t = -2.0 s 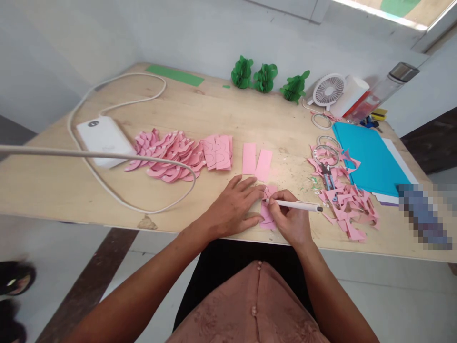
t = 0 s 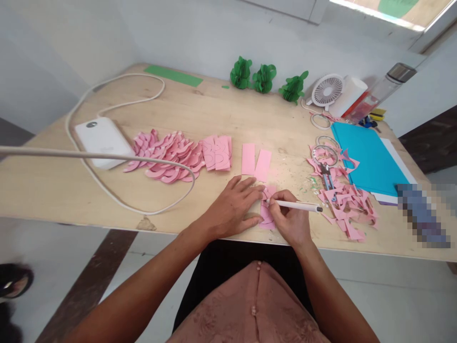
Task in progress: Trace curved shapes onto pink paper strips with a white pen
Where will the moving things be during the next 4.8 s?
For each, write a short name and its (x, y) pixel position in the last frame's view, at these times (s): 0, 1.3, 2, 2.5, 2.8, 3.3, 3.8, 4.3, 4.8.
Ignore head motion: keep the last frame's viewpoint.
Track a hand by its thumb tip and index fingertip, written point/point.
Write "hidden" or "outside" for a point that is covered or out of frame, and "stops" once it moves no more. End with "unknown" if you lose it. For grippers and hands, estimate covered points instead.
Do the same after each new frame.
white pen: (293, 204) (294, 204) (297, 204) (297, 204) (297, 204) (304, 207) (298, 221) stops
right hand: (272, 202)/(270, 205) (272, 202)/(271, 204) (274, 202)/(272, 204) (276, 201)/(274, 204) (276, 201)/(274, 202) (278, 201)/(277, 203) (274, 211)/(272, 211) stops

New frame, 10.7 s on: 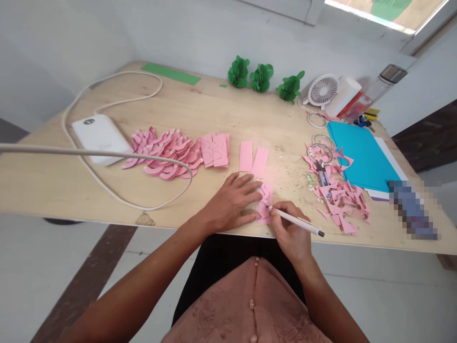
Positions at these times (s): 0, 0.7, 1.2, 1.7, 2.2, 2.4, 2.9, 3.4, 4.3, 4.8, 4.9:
white pen: (296, 221) (298, 221) (298, 222) (299, 223) (299, 223) (299, 223) (297, 225) (289, 225) (315, 216) (312, 220) (312, 221)
right hand: (275, 211)/(272, 212) (278, 213)/(274, 214) (277, 213)/(274, 215) (276, 214)/(274, 216) (276, 214)/(274, 218) (275, 215)/(273, 218) (274, 217)/(271, 219) (267, 216)/(265, 219) (291, 205)/(289, 204) stops

